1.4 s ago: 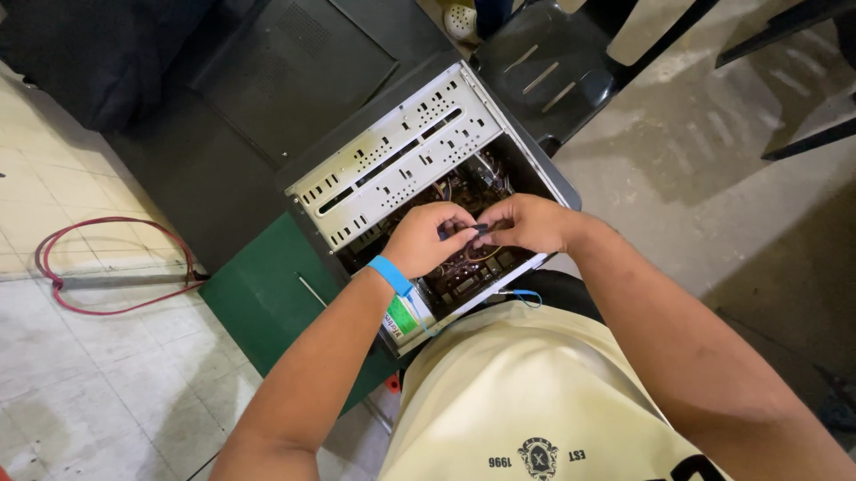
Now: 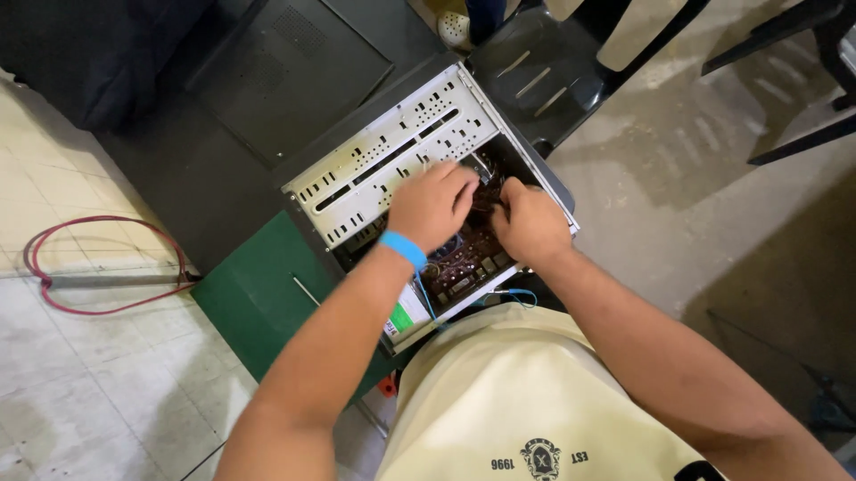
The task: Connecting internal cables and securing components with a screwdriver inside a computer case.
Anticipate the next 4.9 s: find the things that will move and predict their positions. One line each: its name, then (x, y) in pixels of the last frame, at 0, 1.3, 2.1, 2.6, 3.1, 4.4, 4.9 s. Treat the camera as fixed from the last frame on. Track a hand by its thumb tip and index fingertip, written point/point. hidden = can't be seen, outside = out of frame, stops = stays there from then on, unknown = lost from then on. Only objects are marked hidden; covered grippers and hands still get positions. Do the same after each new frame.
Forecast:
power cable with black connector and colored wires: (490, 211) (494, 188) (490, 188) (489, 189) (484, 186) (513, 214) (513, 230)
left hand: (471, 185)/(474, 180) (479, 174)/(485, 171) (480, 176)/(484, 175) (478, 176)/(485, 175) (473, 176)/(483, 173) (487, 243)/(485, 251) (505, 224)/(495, 224)
right hand: (497, 208)/(504, 202) (493, 201)/(503, 199) (491, 203)/(498, 203) (489, 202)/(497, 201) (487, 201)/(491, 197) (536, 208)/(542, 202) (536, 233)/(537, 229)

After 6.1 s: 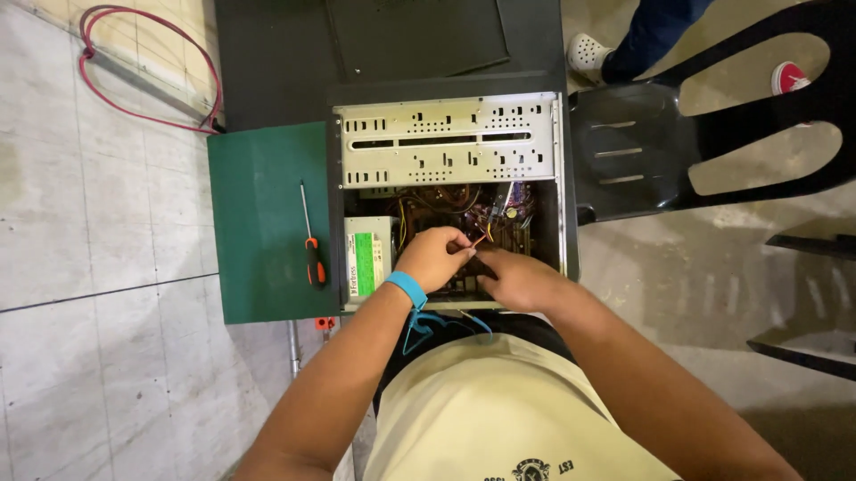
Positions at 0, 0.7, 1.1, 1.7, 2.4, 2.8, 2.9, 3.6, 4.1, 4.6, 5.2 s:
power cable with black connector and colored wires: (480, 243) (488, 251) (495, 261) (487, 268) (499, 255) (508, 258) (500, 241) (475, 229) (477, 237) (482, 263) (480, 271)
left hand: (469, 254)/(469, 249) (474, 256)/(473, 252) (471, 257)/(473, 253) (477, 262)/(476, 256) (480, 260)/(496, 243) (508, 264)/(509, 249) (501, 250)/(502, 241) (468, 227)/(476, 219) (470, 240)/(478, 234) (467, 272)/(471, 271) (464, 271)/(466, 278)
right hand: (476, 278)/(477, 257) (516, 266)/(507, 249) (523, 280)/(516, 259) (498, 279)/(490, 265) (520, 269)/(512, 255) (516, 262)/(514, 246) (545, 252)/(540, 242) (514, 314)/(539, 285) (518, 319)/(521, 308) (469, 303)/(481, 275) (464, 297)/(478, 278)

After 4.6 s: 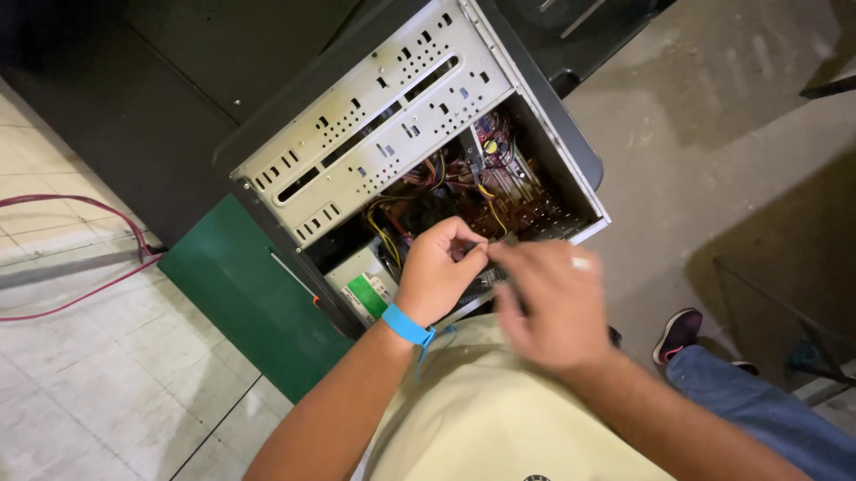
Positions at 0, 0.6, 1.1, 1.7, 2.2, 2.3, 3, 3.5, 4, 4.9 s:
power cable with black connector and colored wires: (492, 232) (495, 236) (487, 202) (483, 197) (476, 191) (478, 192) (475, 193) (474, 193) (472, 193) (484, 191)
left hand: (482, 248)/(486, 244) (478, 244)/(485, 247) (495, 208)/(493, 191) (486, 211)/(478, 201) (469, 204)/(467, 189) (469, 203)/(466, 188) (452, 190)/(455, 190) (428, 187)/(426, 196) (445, 186)/(440, 190) (471, 187)/(465, 183)
right hand: (505, 288)/(499, 251) (494, 280)/(497, 247) (531, 233)/(521, 214) (522, 194)/(516, 198) (498, 193)/(492, 178) (496, 192)/(491, 179) (497, 201)/(479, 183) (492, 197)/(494, 190) (494, 200)/(498, 197) (486, 198)/(488, 195)

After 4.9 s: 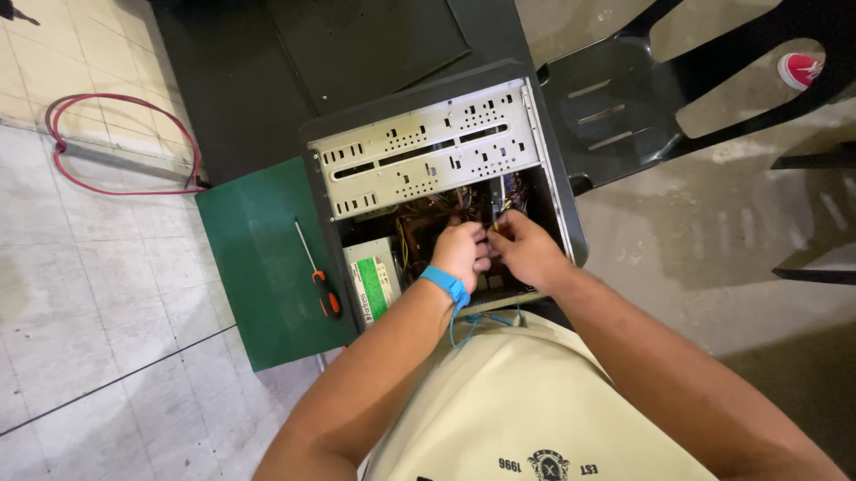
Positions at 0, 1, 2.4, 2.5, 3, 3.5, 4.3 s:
left hand: (480, 226)/(476, 221) (405, 205)/(419, 206) (320, 271)/(329, 273) (351, 272)/(357, 274) (472, 290)/(451, 312) (322, 270)/(337, 273) (297, 201)/(311, 211)
right hand: (490, 236)/(492, 235) (506, 246)/(506, 246) (483, 275)/(473, 267) (481, 271)/(471, 261) (474, 283)/(467, 277) (567, 224)/(567, 221) (555, 225)/(553, 200)

